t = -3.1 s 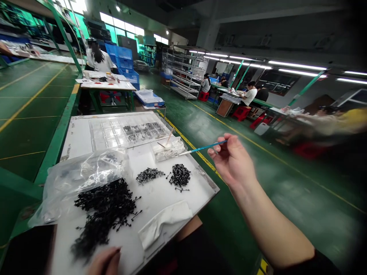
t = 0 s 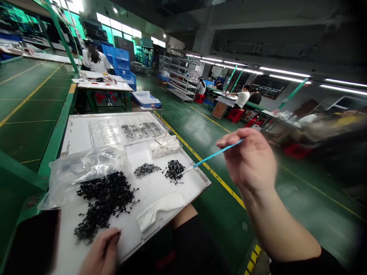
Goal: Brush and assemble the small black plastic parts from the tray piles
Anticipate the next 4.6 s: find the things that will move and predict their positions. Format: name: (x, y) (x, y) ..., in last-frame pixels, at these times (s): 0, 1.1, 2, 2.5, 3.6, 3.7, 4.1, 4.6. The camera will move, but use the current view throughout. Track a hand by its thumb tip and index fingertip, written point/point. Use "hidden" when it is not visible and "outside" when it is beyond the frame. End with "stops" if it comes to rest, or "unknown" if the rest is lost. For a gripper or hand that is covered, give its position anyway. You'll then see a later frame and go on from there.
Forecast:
thin blue-handled brush: (209, 157) (172, 166) (153, 233) hidden (201, 186) (191, 213) hidden hidden
small black plastic stem part: (120, 231) (125, 232) (143, 240) (153, 259) (143, 268) (147, 268) outside (153, 261)
tiny grey plastic piece: hidden hidden hidden hidden hidden hidden outside (156, 267)
left hand: (114, 237)/(118, 234) (122, 236)/(126, 234) (137, 246)/(138, 249) (147, 261)/(148, 272) (139, 269)/outside (140, 270)/outside outside (146, 273)/outside
right hand: (248, 135)/(243, 134) (146, 177)/(147, 172) (167, 231)/(161, 236) (170, 250)/(144, 260) (239, 153)/(243, 157) (213, 194)/(214, 197) outside outside/(155, 273)

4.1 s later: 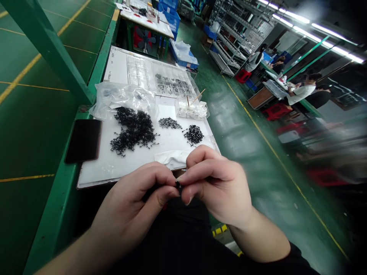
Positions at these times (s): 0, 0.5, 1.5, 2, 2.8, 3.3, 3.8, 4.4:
thin blue-handled brush: hidden hidden (213, 157) (208, 166) (204, 127) (201, 130) hidden hidden
small black plastic stem part: (177, 185) (174, 174) (165, 175) (168, 174) (153, 184) (146, 180) (172, 174) (178, 187)
tiny grey plastic piece: (180, 188) (176, 179) hidden hidden hidden hidden hidden hidden
tiny black plastic cap: hidden hidden hidden hidden hidden hidden (186, 171) (181, 189)
left hand: (172, 184)/(176, 196) (166, 180)/(175, 186) (162, 176)/(160, 184) (164, 175)/(162, 182) (152, 180)/(150, 189) (143, 175)/(143, 183) (168, 174)/(167, 182) (171, 185)/(175, 195)
right hand: (174, 192)/(179, 184) (175, 182)/(177, 181) (320, 167)/(297, 190) (321, 160)/(292, 176) (177, 127)/(181, 125) (176, 127)/(180, 125) (188, 175)/(184, 170) (179, 193)/(177, 186)

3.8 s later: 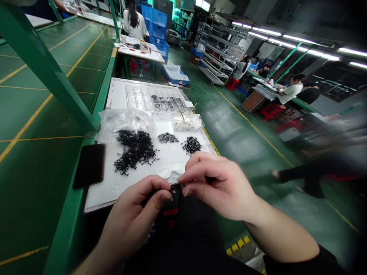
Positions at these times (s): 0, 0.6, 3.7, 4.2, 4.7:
small black plastic stem part: (171, 189) (177, 200) hidden hidden hidden
tiny black plastic cap: (181, 184) (179, 201) hidden hidden hidden
left hand: (168, 188)/(168, 196) (170, 198)/(175, 208) unknown
right hand: (183, 188)/(179, 183) (177, 205)/(175, 199) unknown

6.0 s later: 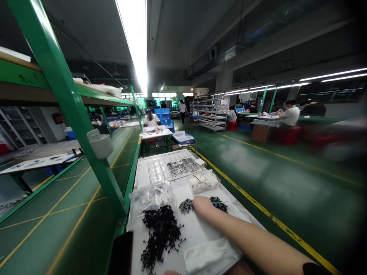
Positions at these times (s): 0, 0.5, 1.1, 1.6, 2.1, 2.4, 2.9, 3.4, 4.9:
thin blue-handled brush: (216, 202) (220, 214) (237, 256) (233, 259) hidden hidden hidden hidden hidden
right hand: (193, 208)/(196, 205) (198, 202)/(195, 199) (277, 202)/(282, 207) (270, 203)/(271, 209) unknown

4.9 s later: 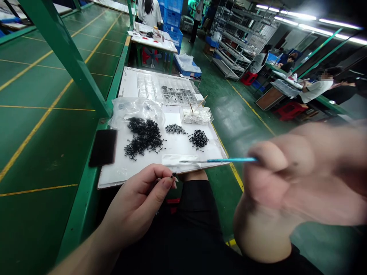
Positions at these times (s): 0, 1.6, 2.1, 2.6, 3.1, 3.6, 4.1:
small black plastic stem part: (174, 176) hidden hidden (172, 167) (184, 180) (182, 178) (178, 177)
tiny black plastic cap: hidden hidden hidden (202, 158) (188, 181) (185, 180) (179, 179)

